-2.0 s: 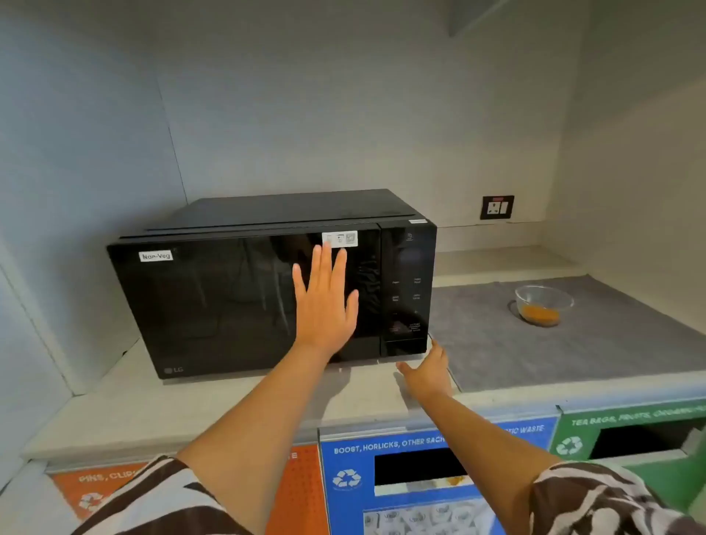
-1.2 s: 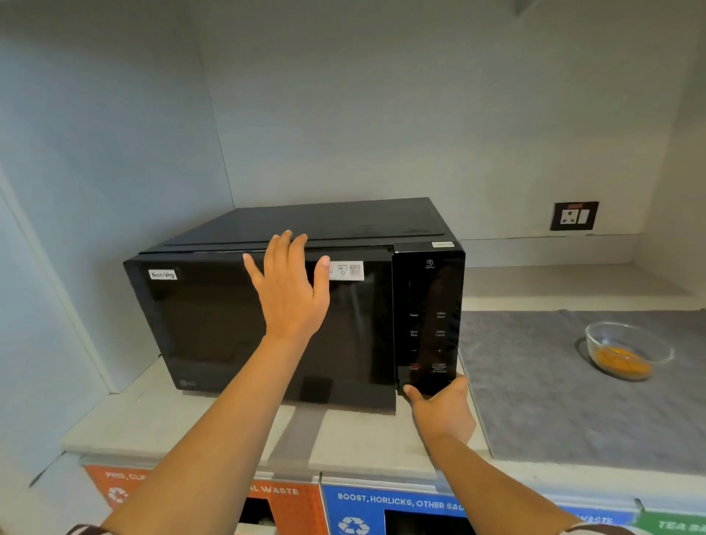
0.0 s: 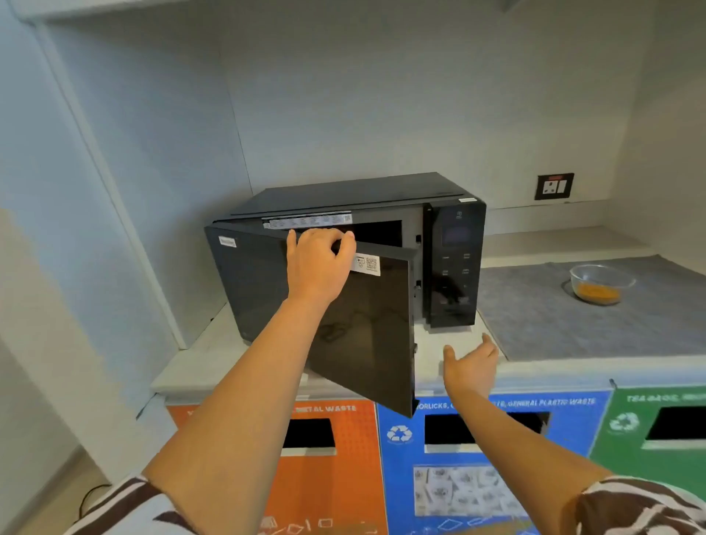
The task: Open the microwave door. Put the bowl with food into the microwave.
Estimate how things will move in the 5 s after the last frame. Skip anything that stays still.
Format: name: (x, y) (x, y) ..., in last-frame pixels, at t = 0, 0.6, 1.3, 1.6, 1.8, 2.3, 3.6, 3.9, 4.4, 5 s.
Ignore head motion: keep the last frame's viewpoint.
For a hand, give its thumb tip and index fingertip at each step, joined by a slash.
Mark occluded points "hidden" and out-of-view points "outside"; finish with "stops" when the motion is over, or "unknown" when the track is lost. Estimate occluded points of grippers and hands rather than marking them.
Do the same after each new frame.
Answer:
black microwave door: (320, 318) (275, 359) (213, 353) (214, 350) (213, 350) (138, 393) stops
left hand: (345, 228)/(349, 247) (216, 317)/(220, 298) (97, 355)/(98, 291) (117, 348)/(102, 277) (138, 344)/(106, 278) (270, 332)/(266, 302) (572, 292)/(560, 279) (565, 295)/(550, 286) stops
right hand: (449, 347)/(484, 337) (392, 407)/(426, 382) (326, 402)/(358, 372) (338, 397)/(367, 367) (354, 396)/(382, 366) (382, 395)/(408, 364) (638, 302)/(649, 291) (626, 274)/(639, 280) (620, 280)/(613, 289) (638, 280)/(622, 275)

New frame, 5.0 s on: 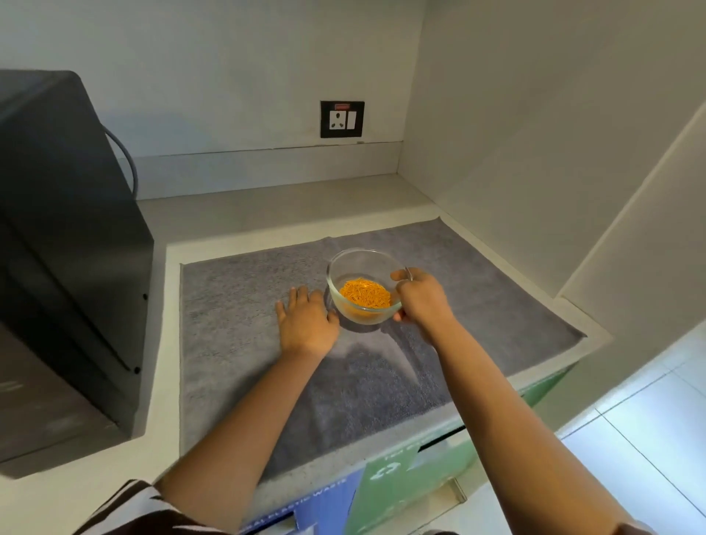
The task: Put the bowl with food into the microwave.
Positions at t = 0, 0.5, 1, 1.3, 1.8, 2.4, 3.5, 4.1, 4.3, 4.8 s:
glass bowl with orange food: (365, 288) (364, 366) (235, 527) outside outside outside outside outside outside outside
left hand: (329, 306)/(315, 292) (312, 362)/(304, 343) (163, 502)/(175, 478) outside outside outside outside outside outside outside
right hand: (405, 289)/(389, 279) (412, 364)/(394, 342) (314, 504)/(292, 461) outside/(132, 522) outside outside outside outside outside outside

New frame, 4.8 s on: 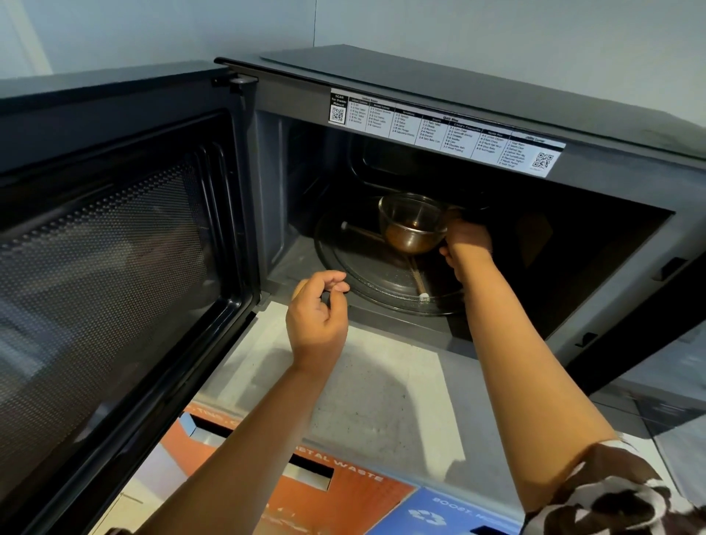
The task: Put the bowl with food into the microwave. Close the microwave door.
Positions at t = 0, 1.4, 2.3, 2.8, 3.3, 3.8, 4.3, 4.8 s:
black microwave door: (110, 298) (110, 298) (153, 287) (276, 325) (376, 278) (373, 247) (375, 240) (379, 236)
left hand: (333, 288)/(344, 276) (409, 231)/(417, 174) unknown
right hand: (448, 214)/(438, 234) outside/(646, 314) unknown

